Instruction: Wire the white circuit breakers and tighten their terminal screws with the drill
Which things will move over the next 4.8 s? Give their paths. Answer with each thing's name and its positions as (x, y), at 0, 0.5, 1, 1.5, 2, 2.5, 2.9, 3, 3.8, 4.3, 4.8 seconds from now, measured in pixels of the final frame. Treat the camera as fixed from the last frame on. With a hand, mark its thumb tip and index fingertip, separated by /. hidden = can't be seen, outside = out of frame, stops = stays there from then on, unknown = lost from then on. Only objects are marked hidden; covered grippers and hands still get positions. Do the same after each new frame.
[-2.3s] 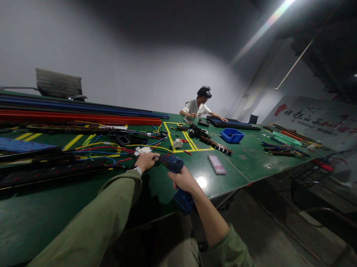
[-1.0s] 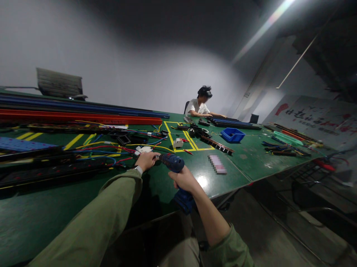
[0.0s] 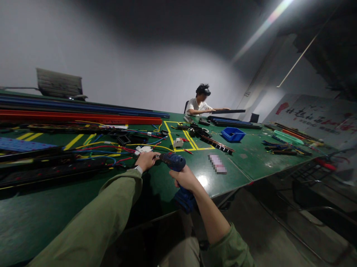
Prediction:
blue cordless drill: (177, 171) (177, 171) (177, 171) (177, 172) (176, 172) (176, 172) (177, 172) (177, 172) (177, 172) (177, 171) (185, 174)

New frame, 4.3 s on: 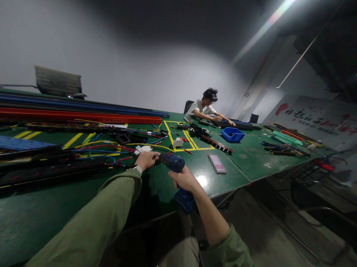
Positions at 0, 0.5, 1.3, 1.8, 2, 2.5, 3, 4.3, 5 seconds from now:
blue cordless drill: (177, 171) (185, 174) (192, 153) stops
white circuit breaker: (157, 156) (159, 156) (159, 149) (153, 145) (152, 144) (151, 144) (152, 145) (157, 150) (160, 155)
short red wire: (189, 151) (189, 151) (189, 151) (189, 151) (196, 152) (229, 157) (170, 146) (169, 151) (170, 156)
left hand: (158, 157)/(161, 154) (157, 157)/(160, 154) (155, 152)/(156, 146) (150, 147)/(152, 143) (149, 146)/(150, 142) (148, 146)/(149, 142) (148, 147)/(150, 143) (156, 153)/(154, 152) (158, 157)/(160, 153)
right hand: (170, 174)/(169, 170) (175, 173)/(176, 174) (189, 157)/(188, 152) unknown

